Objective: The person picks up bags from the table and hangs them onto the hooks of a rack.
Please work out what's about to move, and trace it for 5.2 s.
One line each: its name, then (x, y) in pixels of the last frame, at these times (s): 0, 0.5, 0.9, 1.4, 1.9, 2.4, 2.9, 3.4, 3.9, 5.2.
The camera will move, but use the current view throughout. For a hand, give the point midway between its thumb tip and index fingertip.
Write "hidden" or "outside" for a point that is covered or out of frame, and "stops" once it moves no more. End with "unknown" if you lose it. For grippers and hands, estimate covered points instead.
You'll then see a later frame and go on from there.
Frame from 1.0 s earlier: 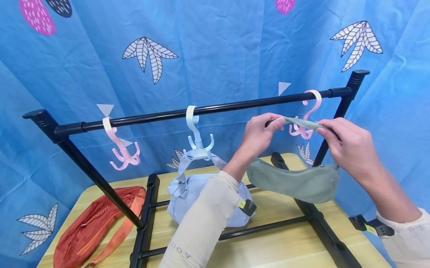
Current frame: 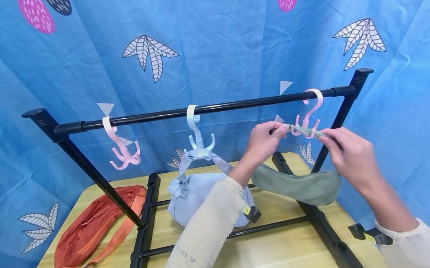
sage green shoulder bag: (300, 186) (299, 193) (298, 194) (299, 201) (297, 202) (294, 202) (294, 204) (291, 203) (292, 203) (283, 204)
left hand: (286, 129) (286, 132) (285, 136) (285, 142) (280, 152) (272, 156) (268, 162) (263, 167) (264, 174) (236, 198)
right hand: (320, 136) (319, 139) (316, 141) (312, 145) (311, 147) (312, 148) (317, 154) (319, 157) (317, 161) (270, 184)

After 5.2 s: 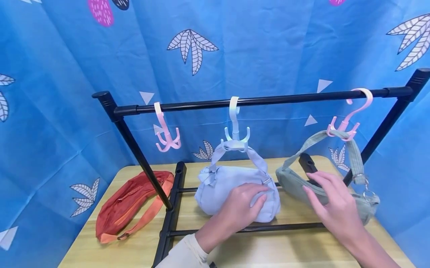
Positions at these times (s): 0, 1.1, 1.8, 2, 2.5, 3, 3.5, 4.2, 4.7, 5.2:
left hand: (266, 193) (226, 197) (204, 206) (199, 208) (184, 209) (171, 212) (158, 214) (150, 216) (146, 220) (143, 223)
right hand: (304, 182) (263, 195) (239, 205) (235, 206) (227, 208) (218, 210) (211, 215) (202, 219) (194, 222) (187, 226)

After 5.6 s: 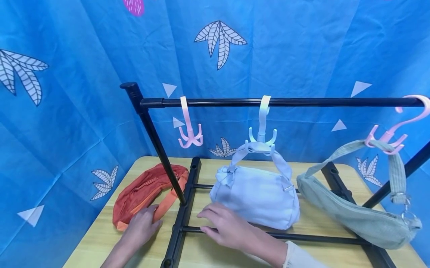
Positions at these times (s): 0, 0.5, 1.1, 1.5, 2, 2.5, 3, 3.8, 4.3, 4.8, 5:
red bag with orange strap: (144, 191) (143, 193) (140, 196) (141, 199) (142, 202) (143, 205) (141, 209) (146, 214) (143, 220) (137, 227) (139, 225)
left hand: (155, 215) (153, 218) (146, 217) (145, 218) (148, 221) (150, 226) (150, 229) (148, 231) (144, 223) (133, 209) (133, 205)
right hand: (195, 224) (188, 222) (179, 218) (172, 215) (162, 215) (155, 222) (150, 225) (148, 230) (151, 221) (150, 209) (153, 204)

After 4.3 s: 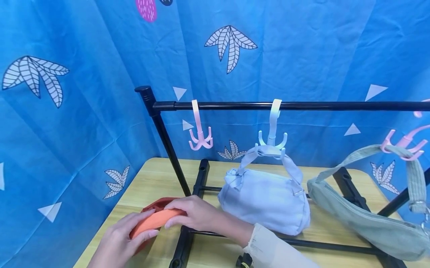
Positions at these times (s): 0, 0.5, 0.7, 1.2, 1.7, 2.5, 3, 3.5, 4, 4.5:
red bag with orange strap: (154, 220) (148, 225) (150, 224) (163, 220) (183, 213) (195, 198) (197, 193) (200, 195) (202, 194) (204, 198)
left hand: (154, 223) (144, 209) (144, 204) (154, 193) (170, 178) (181, 153) (184, 138) (184, 133) (185, 136) (186, 140)
right hand: (160, 221) (160, 209) (163, 204) (175, 192) (196, 178) (209, 152) (212, 138) stops

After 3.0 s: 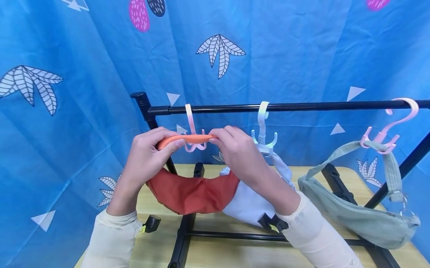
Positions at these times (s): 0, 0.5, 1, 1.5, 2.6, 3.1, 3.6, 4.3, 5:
red bag with orange strap: (193, 193) (196, 194) (198, 194) (199, 198) (196, 204) (198, 206) (200, 204) (204, 206) (205, 204)
left hand: (179, 140) (179, 136) (180, 139) (181, 143) (185, 153) (185, 153) (181, 158) (179, 169) (172, 181)
right hand: (206, 140) (207, 136) (207, 135) (206, 138) (205, 151) (207, 156) (214, 161) (224, 164) (233, 173)

